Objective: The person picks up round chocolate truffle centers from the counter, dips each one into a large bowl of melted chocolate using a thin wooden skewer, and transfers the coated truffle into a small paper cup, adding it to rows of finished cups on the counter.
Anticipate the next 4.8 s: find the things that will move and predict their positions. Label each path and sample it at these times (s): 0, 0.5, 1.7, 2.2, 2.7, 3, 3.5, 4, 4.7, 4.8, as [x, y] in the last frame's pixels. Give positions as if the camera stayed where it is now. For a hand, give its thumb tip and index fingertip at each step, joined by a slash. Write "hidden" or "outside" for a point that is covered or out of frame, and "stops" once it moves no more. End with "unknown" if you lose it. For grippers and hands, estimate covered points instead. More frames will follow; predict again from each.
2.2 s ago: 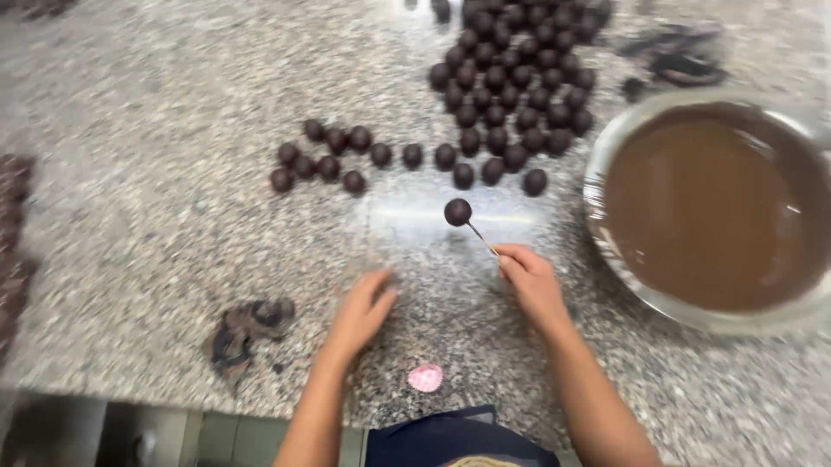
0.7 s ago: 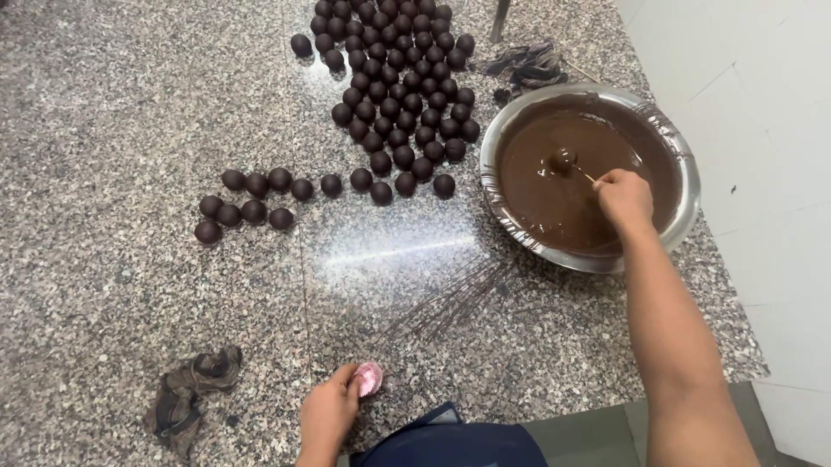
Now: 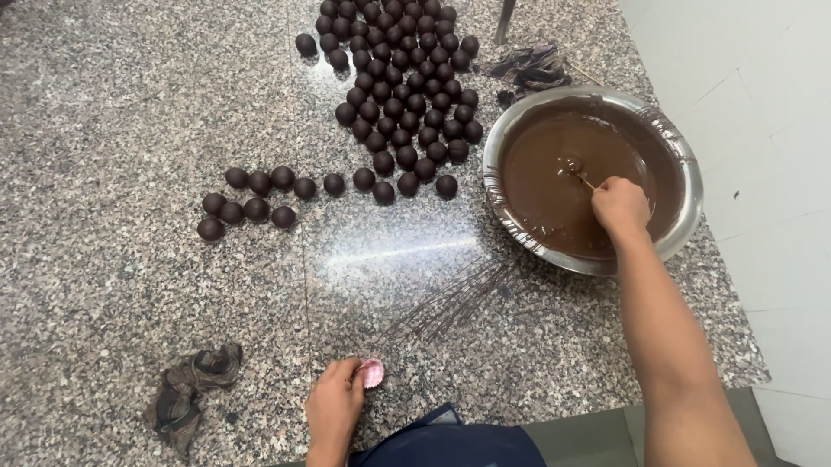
thin wooden skewer: [588, 183] [600, 176] hidden hidden hidden [586, 194] [578, 219] [568, 224] [480, 287] [468, 293]
round chocolate truffle: [571, 167] [577, 154] hidden hidden [566, 173] [561, 171] [550, 198] [540, 202] [445, 271] [431, 280]
pink paper cup: [370, 374] [369, 368] [364, 361] [349, 358] [366, 355] [374, 353] [384, 354] [402, 341] [425, 289] [420, 292]
pink checkered paper cup: [370, 375] [369, 370] [367, 361] [360, 361] [369, 357] [361, 356] [348, 355] stops
left hand: [362, 371]/[357, 364] [357, 371]/[357, 361] [363, 381]/[357, 368] [351, 368]/[353, 354] [359, 359]/[356, 349] [368, 360]/[368, 348] [381, 348]/[388, 335] [397, 331]/[406, 322] [395, 274]/[430, 273] [392, 274]/[430, 273]

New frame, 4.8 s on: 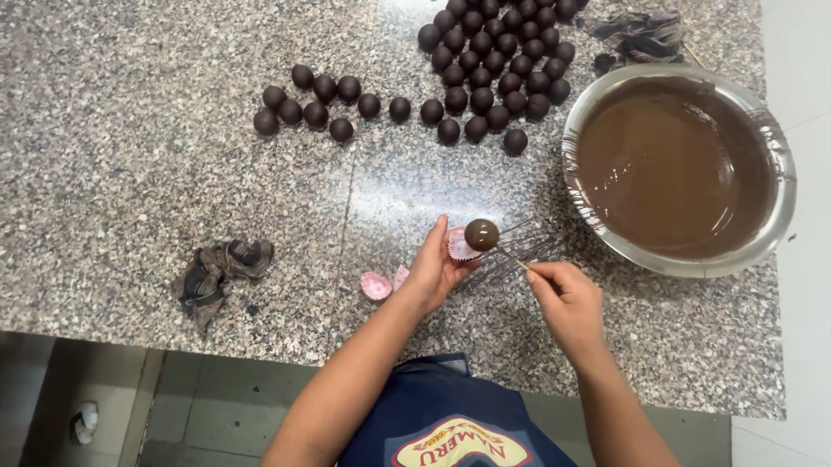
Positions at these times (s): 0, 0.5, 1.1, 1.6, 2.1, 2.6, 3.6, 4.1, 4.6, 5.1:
thin wooden skewer: [514, 258] [470, 268] [360, 240] [174, 176] [68, 143] [53, 150] stops
round chocolate truffle: [480, 235] [438, 250] [331, 231] [151, 170] [51, 141] [32, 151] stops
pink paper cup: [462, 244] [437, 251] [331, 233] [152, 171] [51, 142] [33, 152] stops
left hand: [440, 218]/[475, 229] [409, 225]/[444, 231] [289, 215]/[328, 213] [109, 214]/[155, 204] [60, 167]/[81, 151] [32, 159]/[46, 144] [33, 161]/[47, 147] [37, 160]/[52, 147] stops
right hand: [532, 276]/[532, 269] [485, 280]/[488, 275] [375, 248]/[379, 242] [186, 179]/[195, 177] [80, 145]/[90, 143] [61, 151]/[64, 147] [61, 155]/[62, 152] stops

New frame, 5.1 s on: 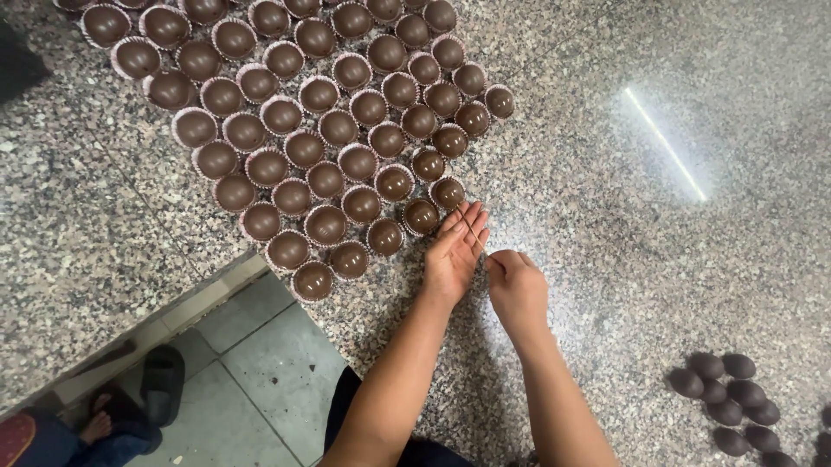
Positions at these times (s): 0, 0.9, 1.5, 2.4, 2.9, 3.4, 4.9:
thin wooden skewer: [476, 237] [526, 285] outside outside outside outside outside
round chocolate truffle: [728, 440] [728, 440] [728, 440] [728, 440] [728, 440] [708, 466] outside
left hand: [458, 224]/[467, 203] [473, 236]/[478, 208] outside outside outside outside/[717, 453] outside
right hand: [491, 262]/[492, 259] [542, 324]/[546, 319] outside outside outside outside outside

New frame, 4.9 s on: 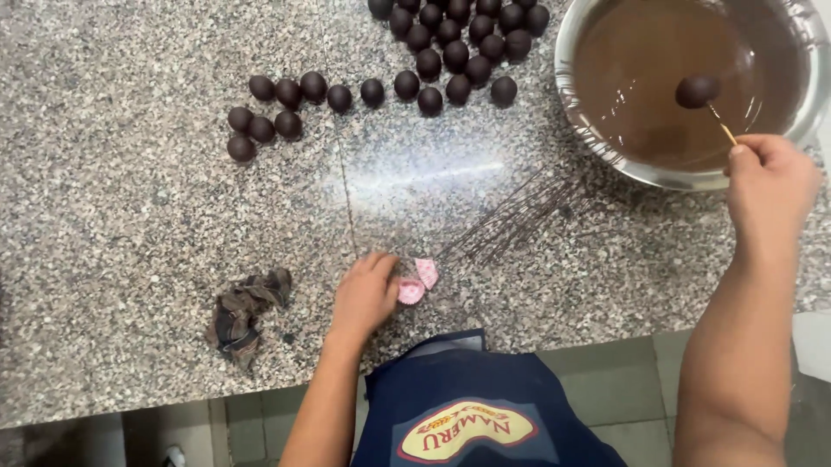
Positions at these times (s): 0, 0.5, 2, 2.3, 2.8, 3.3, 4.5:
thin wooden skewer: [723, 126] [684, 112] [703, 84] [690, 98] [709, 83] [715, 81] [683, 131]
round chocolate truffle: [696, 91] [658, 96] [682, 59] [682, 71] [695, 51] [702, 43] [663, 97]
pink paper cup: [426, 271] [424, 272] [372, 259] [380, 265] [377, 267] [381, 263] [359, 272]
left hand: [397, 277]/[396, 260] [420, 264]/[415, 258] [370, 258]/[365, 252] [371, 260]/[363, 255] [371, 260]/[363, 255] [374, 259]/[364, 256] [352, 270]/[353, 260]
right hand: [741, 156]/[734, 146] [711, 121]/[710, 118] [715, 95]/[715, 103] [708, 107]/[709, 111] [721, 98]/[725, 106] [724, 101]/[732, 106] [692, 145]/[696, 151]

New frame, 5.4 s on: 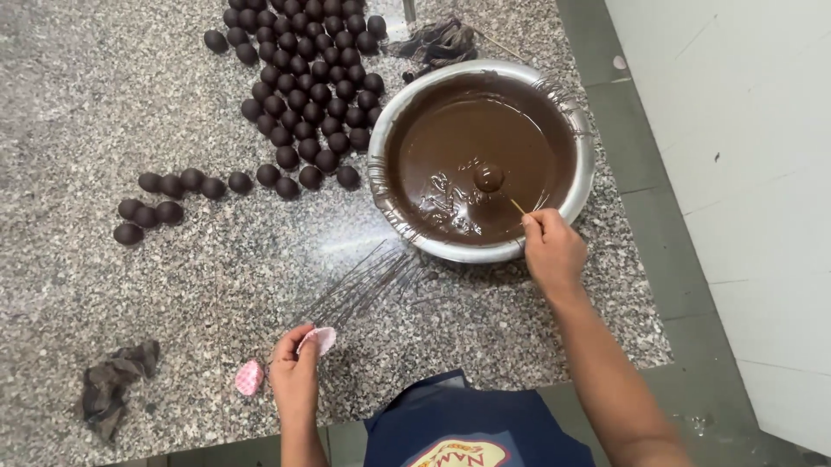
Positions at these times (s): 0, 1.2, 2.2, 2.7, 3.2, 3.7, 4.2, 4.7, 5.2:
thin wooden skewer: [517, 206] [510, 201] [513, 201] [510, 206] [507, 212] [522, 206] [497, 232] [438, 263] [249, 348]
round chocolate truffle: [488, 178] [478, 177] [482, 173] [480, 181] [478, 188] [490, 182] [457, 213] [399, 252] [213, 349]
pink paper cup: [318, 341] [335, 350] [358, 325] [400, 262] [415, 239] [451, 215] [457, 215] [400, 253] [214, 350]
left hand: [311, 338]/[311, 326] [327, 347]/[327, 335] [357, 318]/[360, 309] [395, 258]/[402, 242] [402, 229]/[414, 220] [423, 196]/[453, 198] [418, 196]/[456, 193] [360, 240]/[400, 231] [174, 345]/[216, 325]
right hand: [526, 217]/[532, 218] [521, 212]/[526, 215] [525, 214]/[529, 214] [523, 217]/[527, 217] [522, 222]/[526, 223] [542, 221]/[541, 224] [516, 244]/[516, 245] [455, 275]/[462, 271] [265, 355]/[274, 349]

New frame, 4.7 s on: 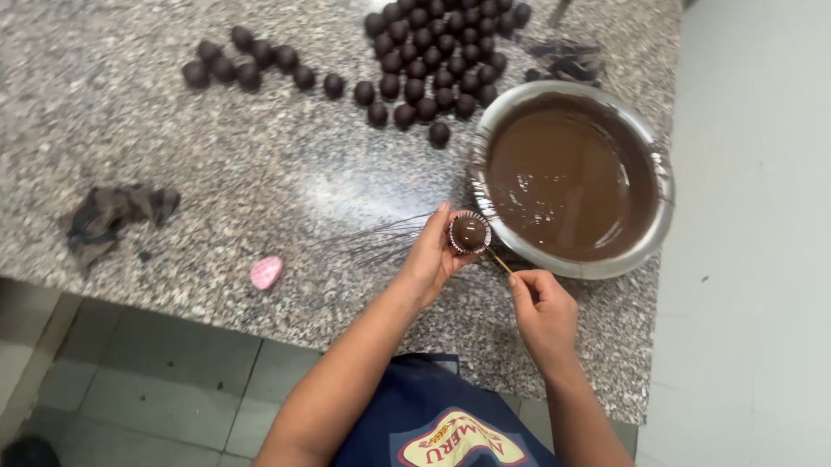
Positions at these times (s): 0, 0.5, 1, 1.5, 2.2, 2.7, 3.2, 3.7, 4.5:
thin wooden skewer: [500, 261] [288, 249] [62, 217] outside outside outside outside outside outside
round chocolate truffle: [469, 233] [251, 233] [22, 209] outside outside outside outside outside outside
pink paper cup: [469, 235] [251, 234] [23, 211] outside outside outside outside outside outside
left hand: [440, 205]/[474, 216] [215, 210]/[262, 213] outside/[33, 202] outside outside outside outside stops
right hand: [512, 278]/[517, 277] [303, 263]/[312, 262] [79, 226]/[93, 223] outside outside/[3, 63] outside outside outside [0, 74]/[10, 78]

